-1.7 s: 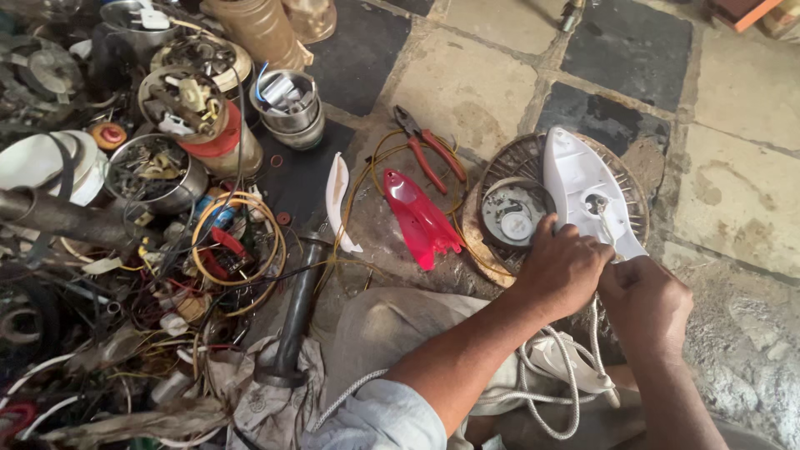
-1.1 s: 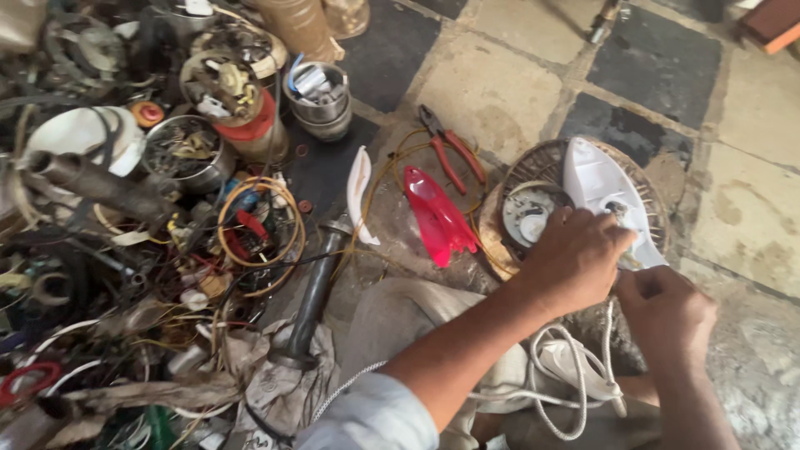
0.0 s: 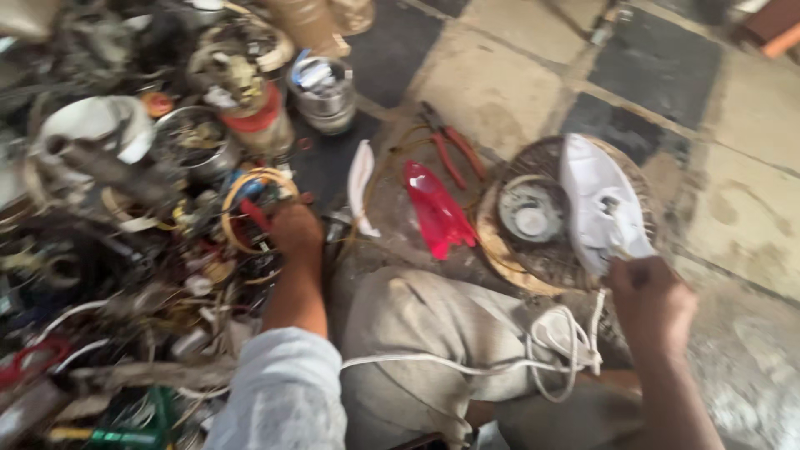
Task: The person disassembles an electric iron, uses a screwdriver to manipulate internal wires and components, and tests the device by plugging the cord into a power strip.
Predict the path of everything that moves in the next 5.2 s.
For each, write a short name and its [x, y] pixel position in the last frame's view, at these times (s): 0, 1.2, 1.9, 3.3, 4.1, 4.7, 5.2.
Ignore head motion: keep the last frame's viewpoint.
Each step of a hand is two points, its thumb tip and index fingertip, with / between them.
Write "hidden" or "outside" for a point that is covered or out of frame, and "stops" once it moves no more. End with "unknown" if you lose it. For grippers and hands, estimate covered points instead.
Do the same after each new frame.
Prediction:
green-handled screwdriver: hidden [307, 203] [630, 371] [697, 272] [686, 264] stops
white electric iron body: [602, 205] [600, 213] [614, 219] [610, 214] stops
left hand: [301, 206]/[295, 215] [300, 236]/[313, 220] [624, 388]/[617, 368] [619, 287]/[612, 274] stops
right hand: [615, 261]/[626, 276] [610, 277]/[613, 272] [643, 352]/[624, 343] [703, 274]/[740, 247] [687, 268]/[717, 230] [670, 268]/[707, 228] [676, 266]/[708, 224]

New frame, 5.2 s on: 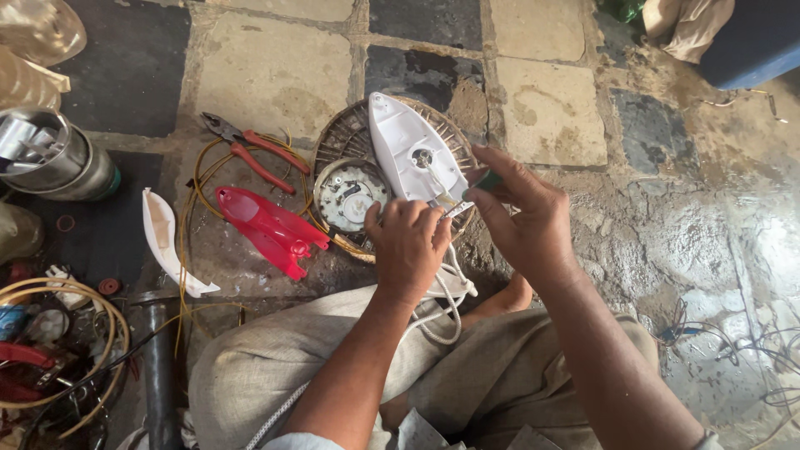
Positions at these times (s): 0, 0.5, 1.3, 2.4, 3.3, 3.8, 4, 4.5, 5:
green-handled screwdriver: [479, 188] [479, 187] [480, 188] [565, 245] stops
left hand: [450, 222]/[439, 212] [452, 219]/[441, 209] [450, 217]/[441, 210] [268, 179]/[267, 168] [311, 182]/[305, 178] [322, 188]/[321, 177] [328, 180]/[328, 170] [320, 160]/[323, 155] [318, 173]/[312, 169]
right hand: [474, 195]/[480, 146] [474, 191]/[480, 141] [489, 193]/[504, 149] [580, 228]/[571, 215] [575, 226]/[568, 211] stops

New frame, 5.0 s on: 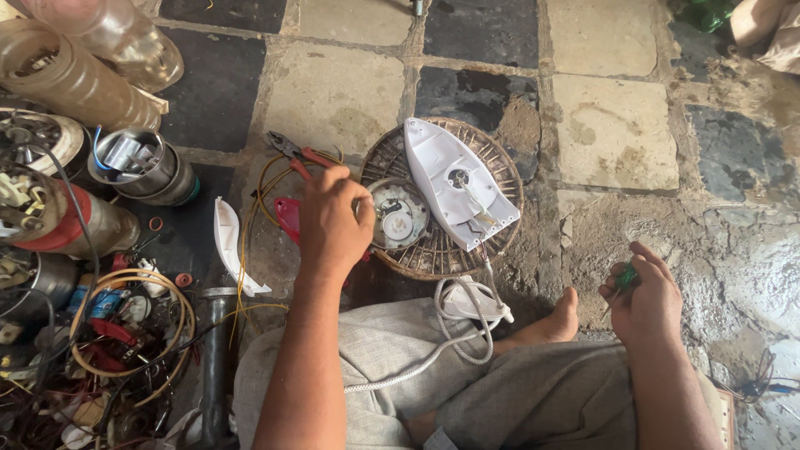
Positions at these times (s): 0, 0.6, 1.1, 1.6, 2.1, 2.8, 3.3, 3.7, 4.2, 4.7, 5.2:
green-handled screwdriver: [625, 279] [625, 279] [625, 277] [511, 234] [413, 223] [402, 213] [438, 206] [450, 202] [455, 204] [423, 216] [411, 210]
white round dial knob: [398, 225] [400, 225] [322, 163] [295, 175] [320, 170] [356, 175] [359, 174] [356, 175] [355, 175] [355, 176] [349, 175]
left hand: [366, 196]/[362, 192] [403, 229]/[396, 217] [317, 164]/[314, 164] [275, 169]/[301, 166] [299, 158]/[326, 158] [339, 160]/[362, 166] [342, 161]/[361, 168] [343, 160]/[364, 170] [341, 161]/[362, 169] [340, 163]/[361, 171] [328, 168]/[351, 168]
right hand: [641, 258]/[634, 242] [640, 257]/[632, 241] [640, 257]/[634, 241] [486, 230]/[483, 218] [416, 235]/[404, 214] [398, 220]/[410, 214] [426, 216]/[433, 210] [427, 206]/[425, 207] [428, 207]/[428, 208] [413, 218]/[416, 212] [401, 212]/[398, 202]

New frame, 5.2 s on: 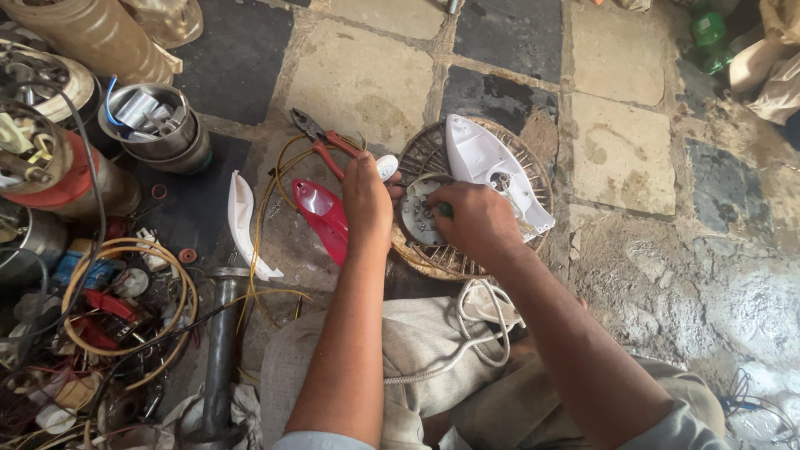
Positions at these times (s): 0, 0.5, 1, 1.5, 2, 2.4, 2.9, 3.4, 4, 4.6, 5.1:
green-handled screwdriver: [445, 210] [465, 196] [427, 214] [506, 217] [494, 268] [474, 270] [453, 235] [431, 229] [486, 252] [534, 360] [599, 322]
white round dial knob: [386, 166] [387, 166] [386, 167] [386, 170] [385, 171] [387, 171] [388, 171] [390, 170] [389, 170] [391, 170] [427, 182]
left hand: [363, 156]/[382, 160] [365, 156]/[384, 161] [363, 155]/[382, 162] [366, 157]/[386, 163] [363, 156]/[385, 163] [364, 156]/[385, 163] [366, 155]/[386, 163] [368, 155]/[387, 162] [365, 155]/[386, 162] [371, 153]/[389, 167] [444, 183]/[425, 168]
right hand: [436, 211]/[432, 200] [447, 199]/[445, 192] [415, 216]/[416, 205] [478, 215]/[481, 207] [473, 263]/[469, 250] [458, 267]/[450, 255] [447, 234]/[442, 222] [425, 230]/[427, 224] [459, 228]/[464, 228] [510, 336]/[514, 331] [586, 302]/[590, 293]

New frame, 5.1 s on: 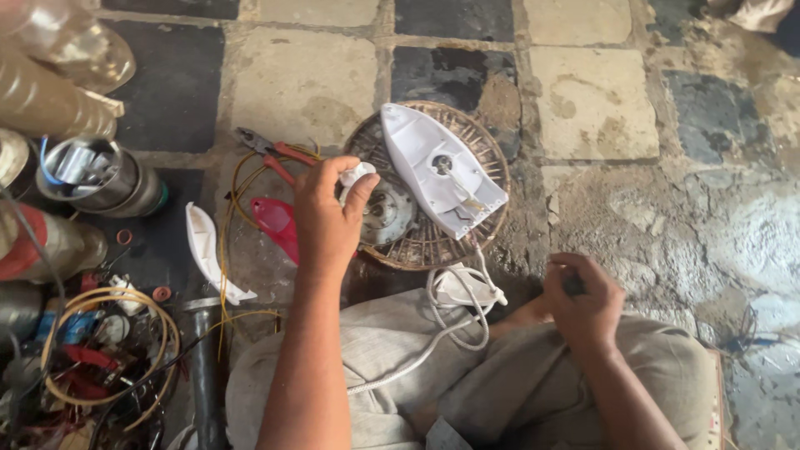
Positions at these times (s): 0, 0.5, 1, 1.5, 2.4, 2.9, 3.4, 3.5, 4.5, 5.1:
green-handled screwdriver: [572, 285] [562, 285] [559, 286] [500, 251] [496, 249] [577, 257] [554, 257] [552, 256] hidden [378, 219]
white round dial knob: [356, 179] [353, 193] [360, 194] [369, 206] [376, 218] stops
left hand: [376, 176]/[353, 164] [384, 190]/[349, 185] [382, 193]/[354, 184] [390, 214]/[372, 198] [457, 233]/[465, 220] [274, 197]/[281, 193] [311, 193]/[309, 181] [321, 194]/[318, 191] [338, 198]/[340, 179] [331, 199]/[335, 182]
right hand: [556, 267]/[560, 256] [543, 269]/[545, 261] [540, 272]/[540, 262] [470, 246]/[481, 231] [475, 241]/[481, 232] [553, 246]/[557, 233] [534, 243]/[537, 231] [533, 241]/[535, 231] [361, 235]/[345, 227] [367, 221]/[361, 209]

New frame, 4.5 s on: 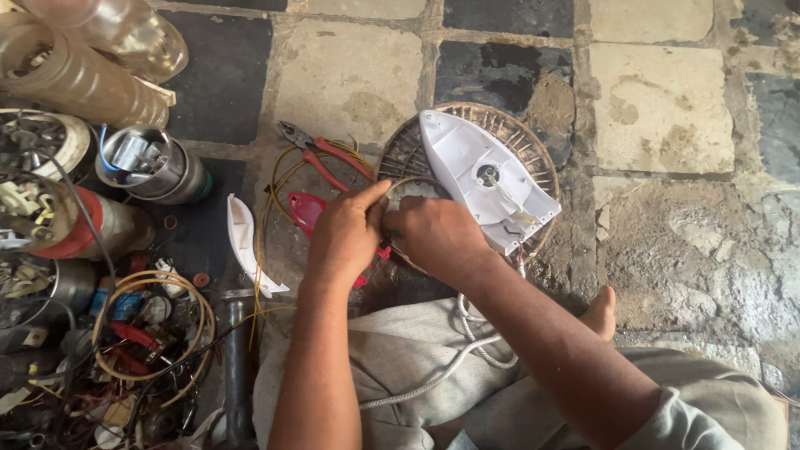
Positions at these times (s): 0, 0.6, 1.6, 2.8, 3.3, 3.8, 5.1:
green-handled screwdriver: hidden [422, 223] [410, 234] [479, 236] [485, 224] [453, 239] [466, 203]
left hand: [383, 199]/[386, 179] [376, 199]/[381, 182] [378, 201]/[385, 186] [425, 219]/[431, 208] [380, 195]/[385, 178] [382, 203]/[382, 178] [395, 193]/[395, 180]
right hand: [403, 238]/[388, 228] [411, 225]/[406, 212] [416, 244]/[405, 238] [443, 218]/[444, 212] [454, 211]/[457, 204] [439, 238]/[442, 232] [427, 211]/[424, 211]

